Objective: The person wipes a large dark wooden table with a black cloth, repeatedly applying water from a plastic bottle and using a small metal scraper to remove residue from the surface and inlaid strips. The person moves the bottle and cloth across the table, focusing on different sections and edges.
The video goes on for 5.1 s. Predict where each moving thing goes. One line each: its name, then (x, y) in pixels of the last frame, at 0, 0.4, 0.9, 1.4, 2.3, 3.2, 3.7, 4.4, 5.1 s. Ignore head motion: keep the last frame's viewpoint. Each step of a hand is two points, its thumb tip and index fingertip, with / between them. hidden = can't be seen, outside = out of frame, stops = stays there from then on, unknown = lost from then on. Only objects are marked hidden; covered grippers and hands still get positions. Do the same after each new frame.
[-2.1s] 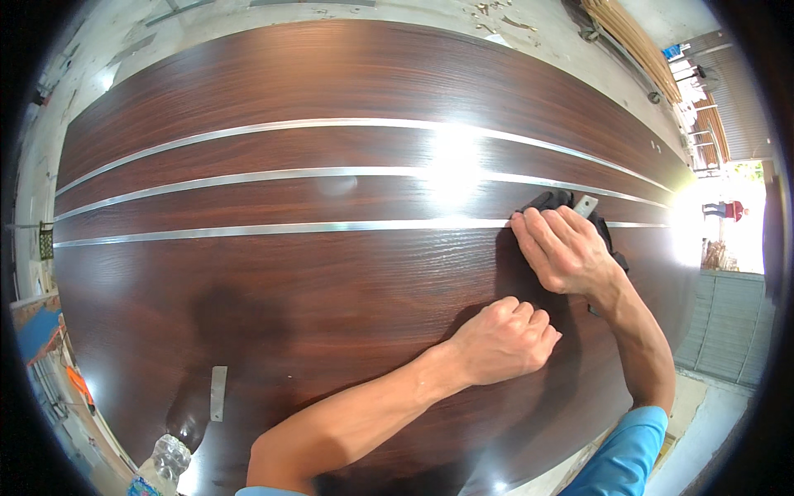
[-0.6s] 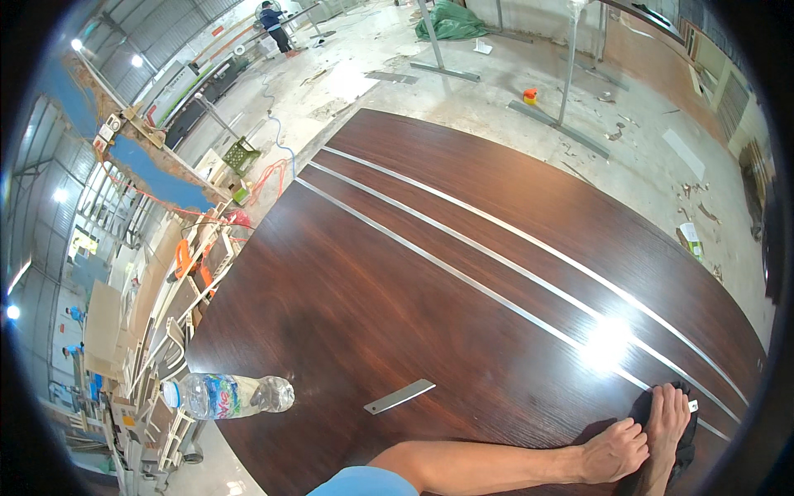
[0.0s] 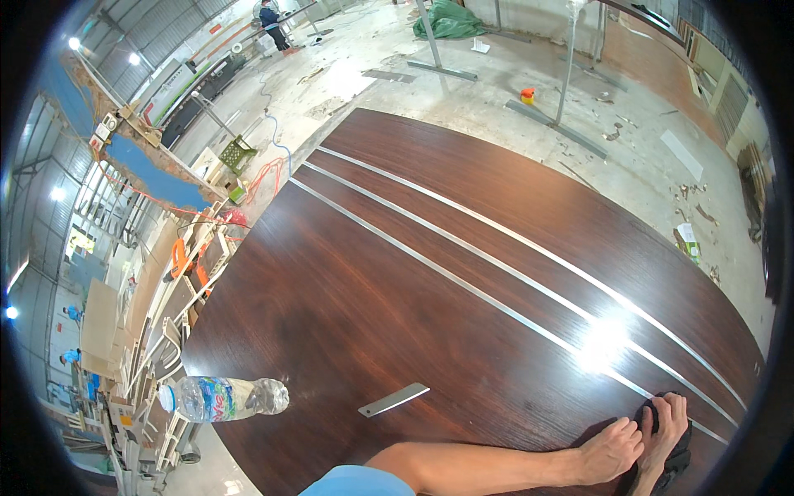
black cloth: (676, 453) (676, 453) (676, 453) (676, 453) (676, 453) (676, 453) (676, 453) (676, 453) (695, 459)
left hand: (628, 457)/(626, 449) (625, 459)/(623, 453) (612, 484)/(608, 478) outside/(588, 491) (612, 482)/(596, 478) (618, 486)/(599, 481) (624, 481)/(606, 478) (641, 474)/(626, 471) outside/(555, 478)
right hand: (648, 411)/(659, 404) (650, 414)/(657, 409) (629, 424)/(644, 403) (621, 425)/(635, 406) (642, 396)/(645, 393) (646, 410)/(646, 396) (652, 432)/(659, 422) (695, 387)/(708, 371) (686, 369)/(704, 344)

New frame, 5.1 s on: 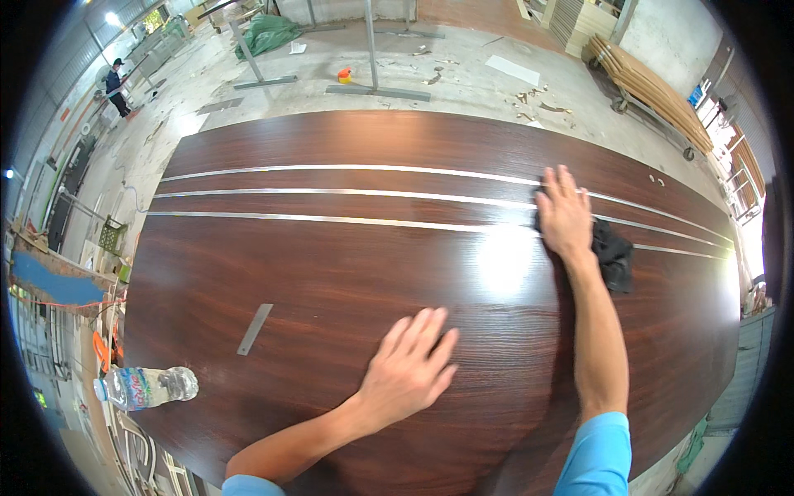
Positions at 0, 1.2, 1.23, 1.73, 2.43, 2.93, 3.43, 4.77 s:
black cloth: (610, 254) (677, 373) (673, 375) (526, 484) outside outside outside hidden
white squeeze bottle with nozzle: hidden hidden hidden hidden (108, 415) (108, 415) (108, 415) (121, 367)
left hand: (446, 370)/(448, 337) (384, 440)/(378, 405) (385, 438)/(379, 403) (403, 428)/(390, 398) outside/(365, 491) outside/(285, 488) outside (149, 356)/(146, 360)
right hand: (538, 198)/(547, 172) (668, 303)/(679, 298) (660, 310)/(672, 302) (468, 437)/(481, 415) (505, 472)/(536, 452) (394, 474)/(418, 452) (387, 466)/(400, 445) outside

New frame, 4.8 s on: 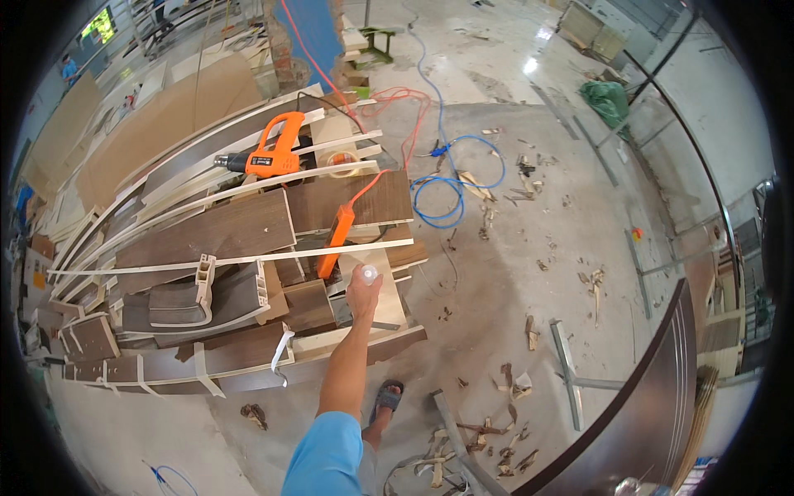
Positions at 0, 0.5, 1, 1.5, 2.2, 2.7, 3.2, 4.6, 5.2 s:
left hand: (384, 276)/(361, 263) outside unknown

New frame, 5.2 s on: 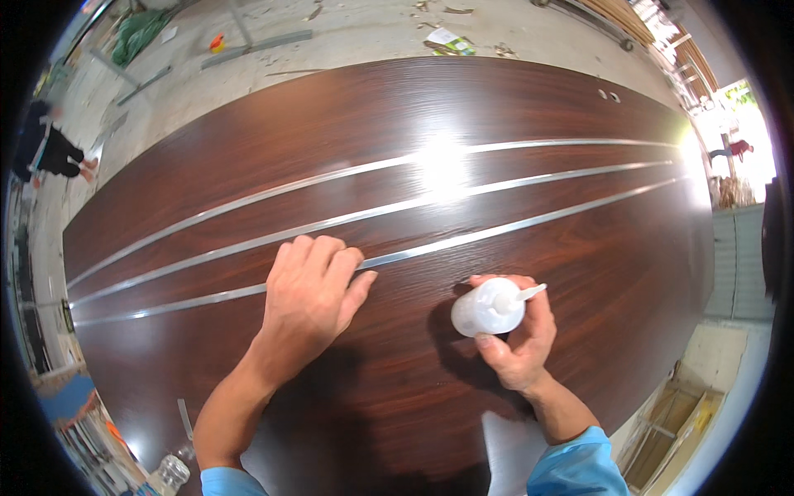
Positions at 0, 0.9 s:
white squeeze bottle with nozzle: (489, 308) (452, 278)
left hand: (365, 275)/(359, 265) (367, 494)/(349, 488)
right hand: (472, 335)/(497, 278) (453, 290)/(472, 241)

